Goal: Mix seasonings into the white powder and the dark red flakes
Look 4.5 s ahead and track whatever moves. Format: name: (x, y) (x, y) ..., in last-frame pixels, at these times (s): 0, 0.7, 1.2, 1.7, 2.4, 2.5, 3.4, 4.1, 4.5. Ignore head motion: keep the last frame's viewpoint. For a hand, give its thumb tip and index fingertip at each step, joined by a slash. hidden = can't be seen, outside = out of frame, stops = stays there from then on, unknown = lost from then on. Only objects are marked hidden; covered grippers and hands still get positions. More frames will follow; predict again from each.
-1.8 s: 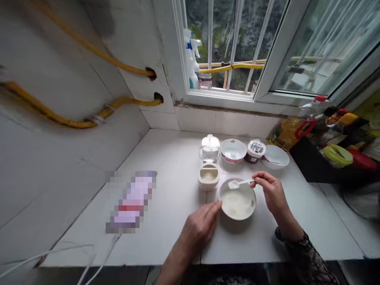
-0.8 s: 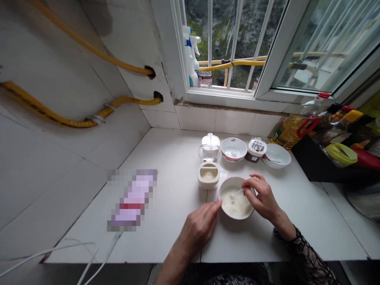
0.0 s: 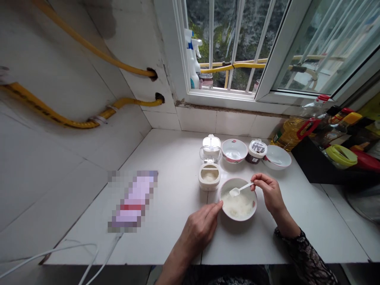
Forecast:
small white plastic spoon: (242, 188) (223, 173) (235, 190) (239, 188) (220, 174) (217, 176) (239, 194) (238, 185) (217, 173)
right hand: (254, 180)/(251, 181) (241, 179)/(234, 179) (243, 185)/(238, 189) (251, 178)/(248, 180) (234, 176)/(225, 178) (233, 180)/(222, 182) (248, 187)/(243, 191) (251, 176)/(249, 178) (233, 179)/(226, 179)

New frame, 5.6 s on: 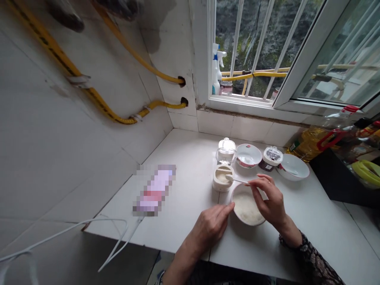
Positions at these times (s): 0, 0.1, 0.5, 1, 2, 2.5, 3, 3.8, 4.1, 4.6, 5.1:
small white plastic spoon: (236, 180) (244, 183) (249, 195) (251, 195) (250, 185) (243, 198) (246, 194) (241, 178) (246, 192) (247, 194) (247, 185)
right hand: (253, 186)/(248, 185) (261, 183)/(257, 183) (258, 189)/(254, 192) (263, 187)/(260, 187) (262, 179)/(257, 181) (251, 187)/(247, 191) (257, 183)/(254, 185) (256, 180)/(251, 180) (255, 184)/(251, 187) (257, 184)/(254, 185) (260, 180)/(257, 179)

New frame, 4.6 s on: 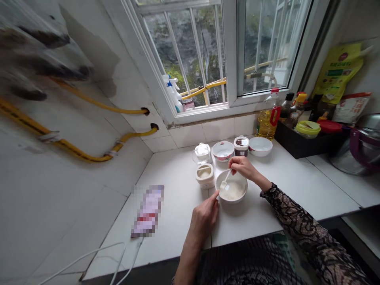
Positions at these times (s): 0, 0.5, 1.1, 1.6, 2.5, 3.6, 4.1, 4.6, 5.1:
small white plastic spoon: (226, 178) (225, 171) (215, 166) (226, 180) (213, 162) (228, 176) (227, 177) (224, 169) (211, 166)
right hand: (232, 167)/(229, 169) (233, 162)/(231, 162) (227, 162)/(223, 165) (230, 171)/(227, 175) (225, 159)/(223, 160) (233, 166)/(229, 169) (233, 166)/(231, 168) (233, 161)/(231, 162) (222, 165)/(218, 169)

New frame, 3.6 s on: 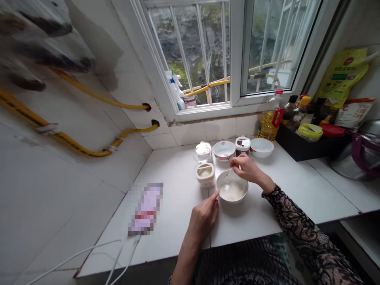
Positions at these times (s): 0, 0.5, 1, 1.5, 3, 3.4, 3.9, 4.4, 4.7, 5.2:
small white plastic spoon: (229, 176) (228, 177) (225, 169) (213, 165) (226, 170) (209, 169) (229, 173) (229, 178) (229, 176) (215, 162)
right hand: (234, 166)/(230, 170) (234, 166)/(232, 168) (234, 162)/(232, 162) (223, 165)/(219, 169) (234, 161)/(233, 162) (218, 169)/(215, 173) (236, 163)/(233, 166) (235, 168)/(232, 170) (236, 166)/(233, 167) (227, 159)/(226, 159)

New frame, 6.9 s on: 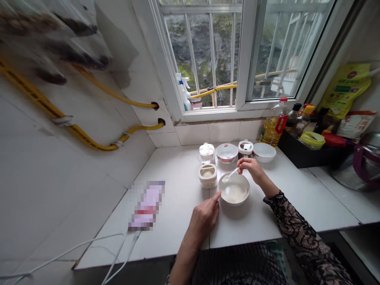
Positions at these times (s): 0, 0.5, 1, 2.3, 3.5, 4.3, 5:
small white plastic spoon: (231, 173) (216, 171) (223, 163) (232, 176) (229, 182) (230, 177) (222, 166)
right hand: (239, 166)/(237, 166) (225, 169)/(223, 172) (235, 161)/(235, 161) (240, 167)/(238, 167) (236, 174)/(233, 176) (239, 168)/(237, 168) (233, 164)/(231, 165)

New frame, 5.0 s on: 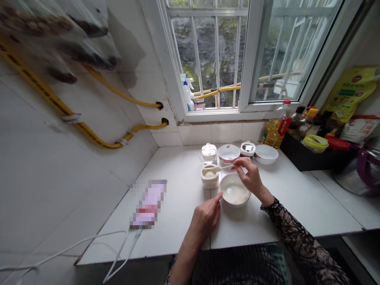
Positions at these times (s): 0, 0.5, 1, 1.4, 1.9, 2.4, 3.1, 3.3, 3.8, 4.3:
small white plastic spoon: (224, 167) (231, 185) (232, 182) (233, 178) (228, 166) (223, 165) (231, 185) (233, 182) (233, 174) (218, 171)
right hand: (236, 165)/(234, 166) (236, 177)/(233, 180) (239, 172)/(237, 173) (241, 170)/(239, 170) (238, 162)/(237, 162) (236, 163)/(234, 164) (237, 178)/(235, 181) (240, 173)/(237, 175) (242, 168)/(240, 168) (227, 170)/(224, 173)

